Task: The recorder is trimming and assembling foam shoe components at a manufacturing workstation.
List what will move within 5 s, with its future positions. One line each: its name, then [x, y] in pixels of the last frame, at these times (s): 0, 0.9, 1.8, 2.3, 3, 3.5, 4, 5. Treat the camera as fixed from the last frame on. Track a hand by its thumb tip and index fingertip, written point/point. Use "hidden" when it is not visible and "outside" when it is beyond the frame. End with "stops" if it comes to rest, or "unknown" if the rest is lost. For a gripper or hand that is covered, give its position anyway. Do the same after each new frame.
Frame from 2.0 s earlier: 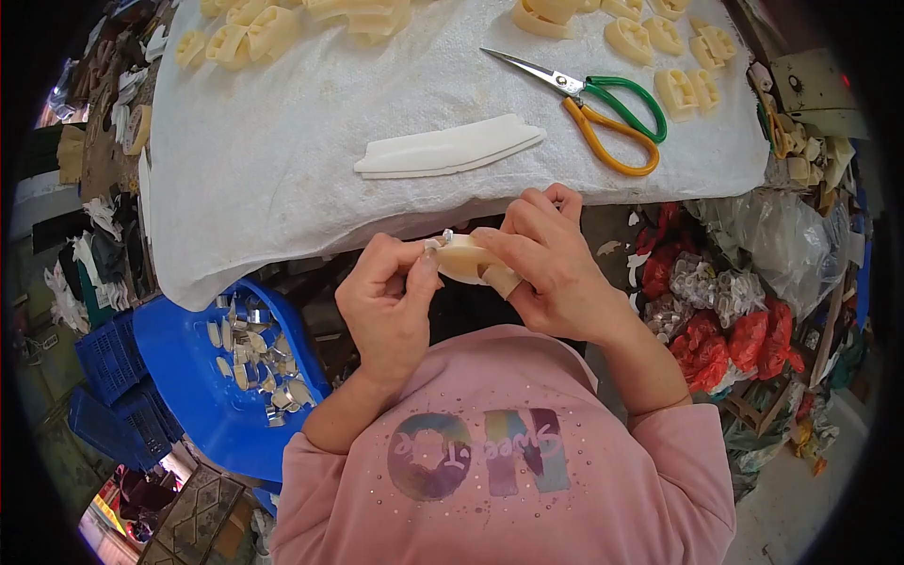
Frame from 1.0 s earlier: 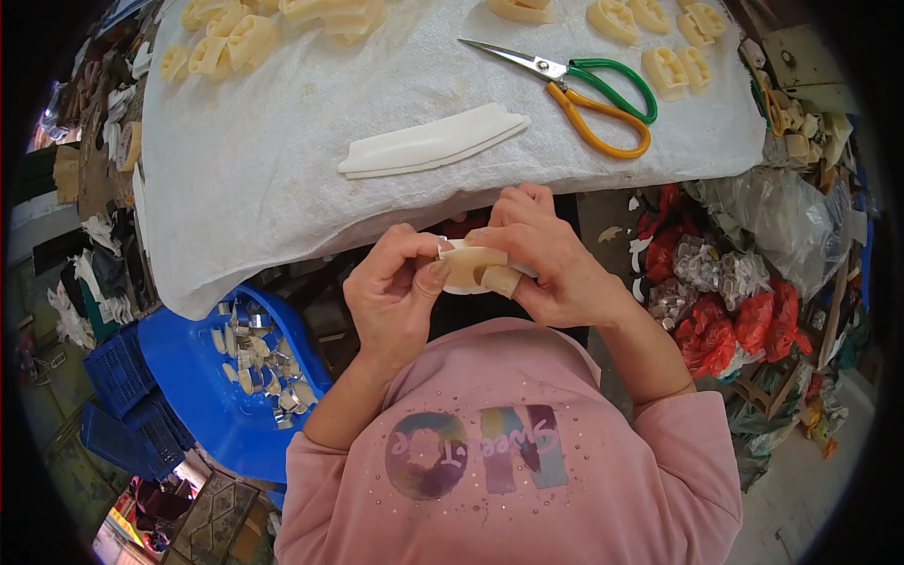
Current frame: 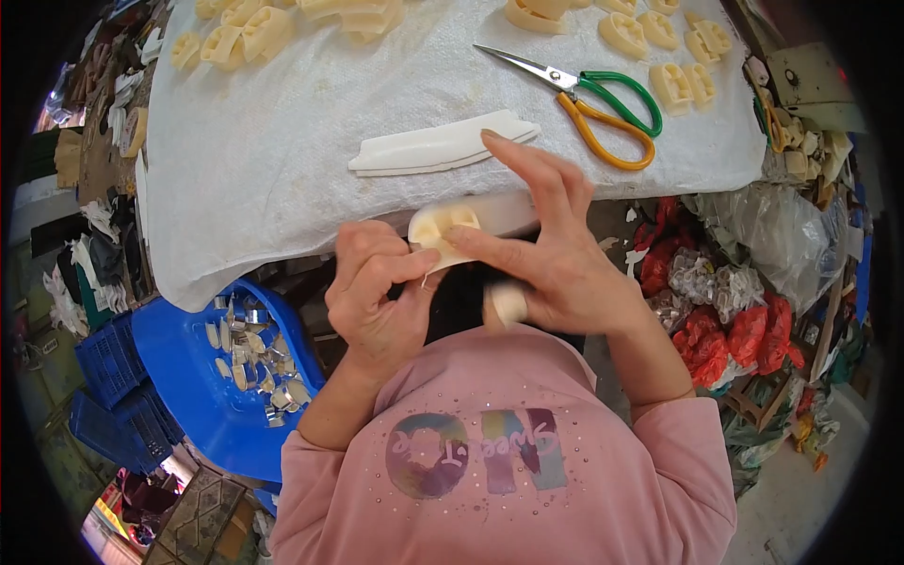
cream shoe heel wrapped in silver: [444, 234] [483, 255] [486, 263] [485, 238] [503, 253] [498, 252] [500, 233] [475, 259]
left hand: [455, 261]/[431, 260] [477, 292]/[474, 298] [478, 282]/[468, 294] [479, 260]/[460, 252] [497, 252]/[483, 240] [490, 244]/[469, 240] [487, 245]/[470, 241] [448, 222]/[481, 184]
right hand: [483, 288]/[464, 236] [534, 260]/[508, 233] [502, 288]/[469, 199] [538, 223]/[525, 161] [511, 231]/[512, 228] [518, 235]/[519, 206] [585, 196]/[571, 131] [486, 292]/[494, 201]

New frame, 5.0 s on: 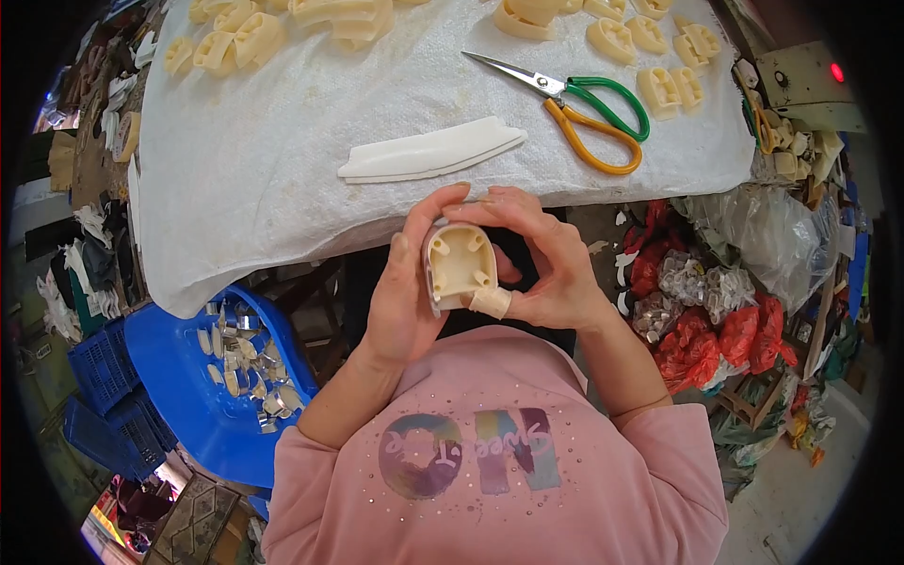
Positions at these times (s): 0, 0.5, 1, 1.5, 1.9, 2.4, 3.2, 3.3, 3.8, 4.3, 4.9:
cream shoe heel wrapped in silver: [459, 264] [471, 280] [480, 280] [462, 264] [454, 250] [451, 251] [477, 233] [472, 233] [486, 277] [525, 256] [594, 215]
left hand: [431, 227]/[465, 189] [432, 263]/[483, 198] [448, 230]/[454, 188] [432, 236]/[446, 201] [439, 291]/[430, 171] [425, 251]/[437, 188] [511, 299]/[434, 174] [501, 278]/[455, 190] [474, 295]/[483, 232] [522, 274]/[519, 222] [577, 230]/[606, 167]
right hand: [471, 296]/[476, 206] [517, 221]/[474, 205] [481, 253]/[454, 218] [487, 263]/[456, 205] [499, 253]/[455, 194] [481, 255]/[449, 197] [490, 250]/[485, 188] [502, 253]/[497, 190] [509, 239]/[508, 242] [547, 224]/[524, 209] [615, 204]/[608, 162]

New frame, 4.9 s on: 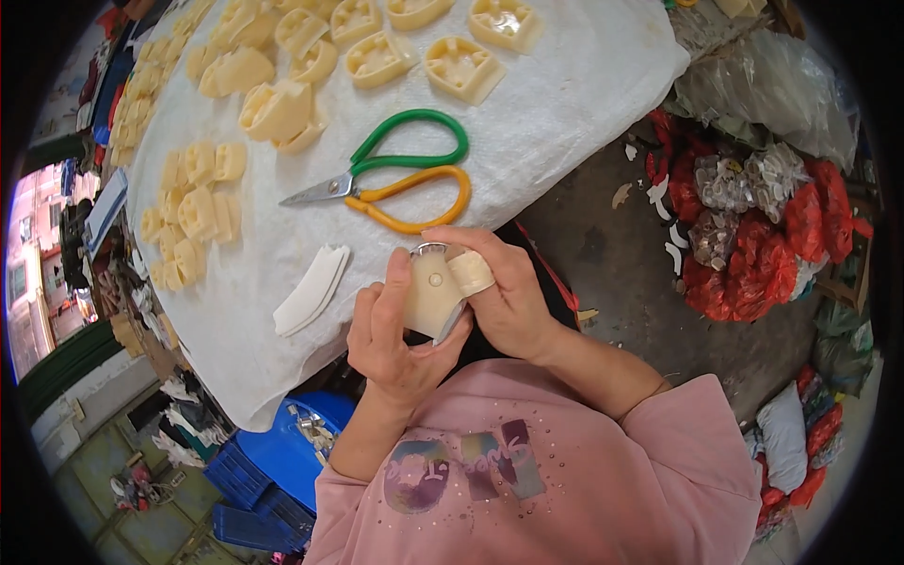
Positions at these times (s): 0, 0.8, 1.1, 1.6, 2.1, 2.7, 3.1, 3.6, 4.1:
cream shoe heel wrapped in silver: [434, 292] [432, 295] [403, 335] [390, 377] [380, 376] [387, 374] [365, 362] [322, 351] [312, 357]
left hand: [455, 293]/[403, 250] [463, 309]/[412, 274] [425, 339]/[366, 309] [413, 382]/[350, 368] [413, 384]/[334, 375] [410, 376]/[339, 366] [398, 368]/[323, 351] [341, 377]/[305, 314] [322, 400]/[297, 313]
right hand: [450, 267]/[429, 220] [456, 296]/[435, 235] [417, 338]/[401, 281] [404, 377]/[386, 323] [393, 379]/[375, 324] [395, 350]/[380, 319] [380, 355]/[362, 314] [368, 360]/[330, 326] [373, 333]/[344, 311]

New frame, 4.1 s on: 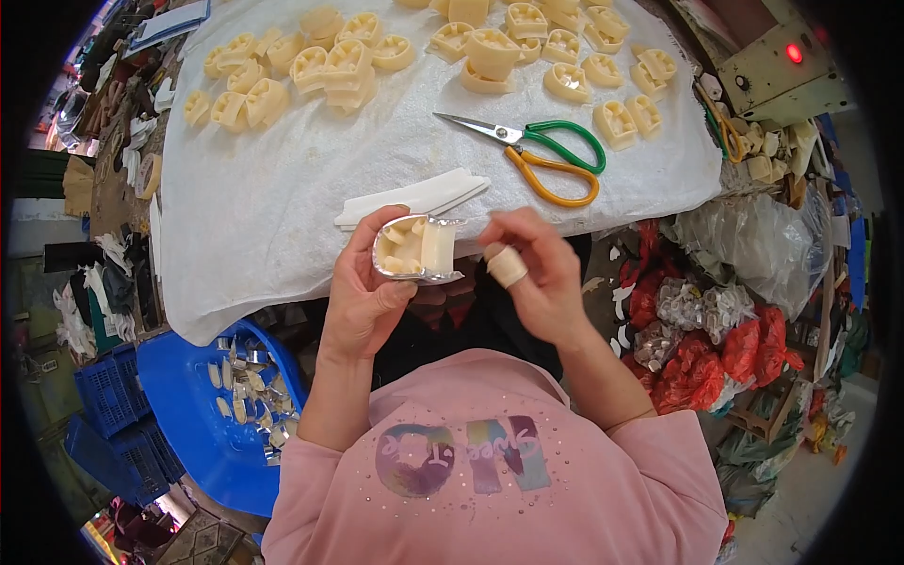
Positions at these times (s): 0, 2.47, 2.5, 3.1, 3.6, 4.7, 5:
cream shoe heel wrapped in silver: [414, 249] [517, 217] [516, 218] [520, 217] [502, 201] [517, 193] [510, 200]
scissors with green and orange handles: [514, 137] [641, 157] [660, 162] [631, 161] [667, 186] [655, 185] [667, 189]
left hand: [417, 292]/[404, 205] [492, 240]/[518, 188] [490, 239]/[516, 188] [494, 235]/[517, 184] [508, 234]/[486, 169] [504, 221]/[512, 168] [497, 219]/[508, 175]
right hand: [492, 254]/[492, 218] [626, 180]/[630, 142] [637, 180]/[641, 140] [619, 174]/[615, 139] [652, 195]/[645, 160] [640, 198]/[637, 159] [645, 205]/[651, 163]

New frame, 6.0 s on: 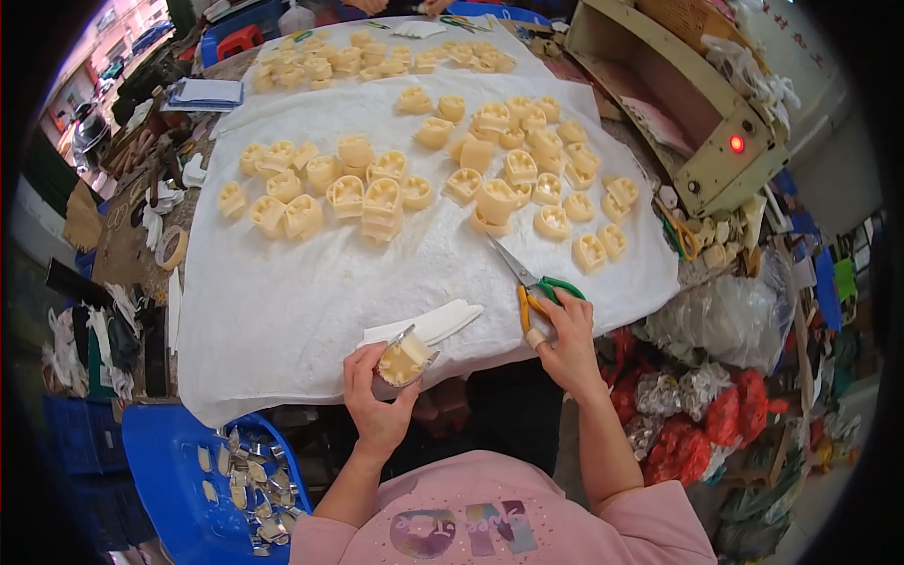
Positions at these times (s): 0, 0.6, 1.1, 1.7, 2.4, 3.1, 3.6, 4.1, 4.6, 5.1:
cream shoe heel wrapped in silver: [403, 363] [410, 363] [409, 362] [408, 360] [403, 354] [267, 410] hidden hidden hidden hidden
left hand: [410, 378]/[382, 346] [419, 379]/[392, 349] [418, 381]/[393, 351] [419, 378]/[392, 348] [415, 372]/[384, 341] [283, 421]/[247, 410] [304, 439]/[276, 424] [250, 456]/[226, 442] [241, 467]/[221, 460] [274, 405]/[261, 385]
right hand: [535, 336]/[539, 298] [549, 314]/[550, 282] [551, 312]/[552, 289] [554, 309]/[551, 291] [553, 312]/[550, 293] [567, 301]/[558, 283] [573, 299]/[563, 281] [564, 304]/[558, 289] [551, 316]/[544, 294] [550, 305]/[552, 283]

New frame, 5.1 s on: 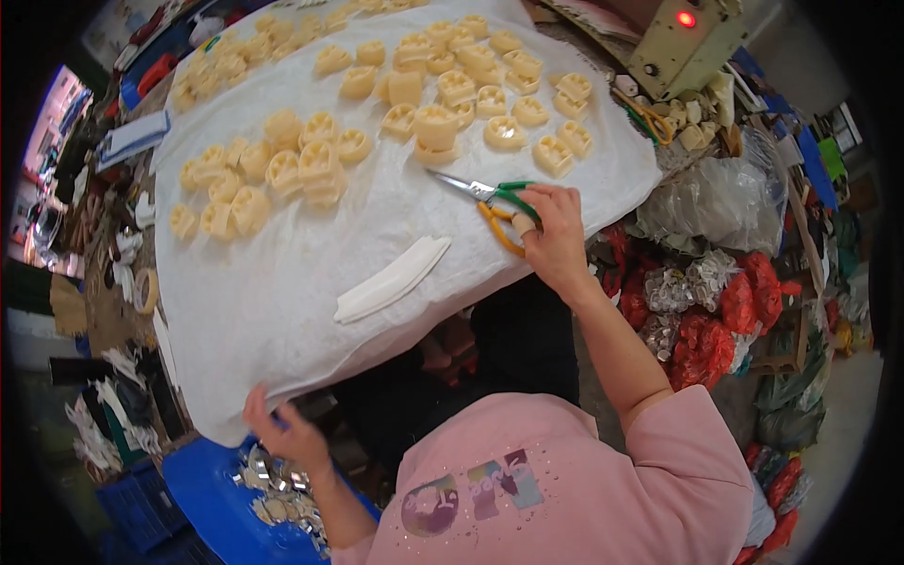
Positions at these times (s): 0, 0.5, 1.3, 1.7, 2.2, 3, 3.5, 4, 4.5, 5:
curved white strip: [394, 281] [363, 297] [393, 285] [394, 297] [395, 303] [404, 308] [401, 312] [392, 318] [380, 338] [386, 342]
curved white strip: hidden hidden hidden [379, 282] [401, 277] stops
bare cream shoe heel: [575, 138] [575, 138] [575, 138] [575, 138] [577, 140] [606, 198] [585, 204] [495, 303] [435, 344] [431, 345]
left hand: [280, 402]/[262, 386] [364, 366]/[355, 339] [399, 329]/[392, 294] [416, 328]/[409, 303] [375, 300]/[391, 272] [381, 308]/[401, 279] [370, 316]/[395, 286] [381, 322]/[398, 288] [382, 337]/[409, 300] [381, 343]/[408, 304]
right hand: [528, 223]/[524, 199] [396, 296]/[395, 288] [412, 253]/[407, 246] [442, 311]/[436, 288] [590, 156]/[594, 132] [612, 193]/[610, 177] [592, 213]/[592, 187] [502, 328]/[519, 281] [449, 336]/[444, 326] [450, 338]/[441, 325]

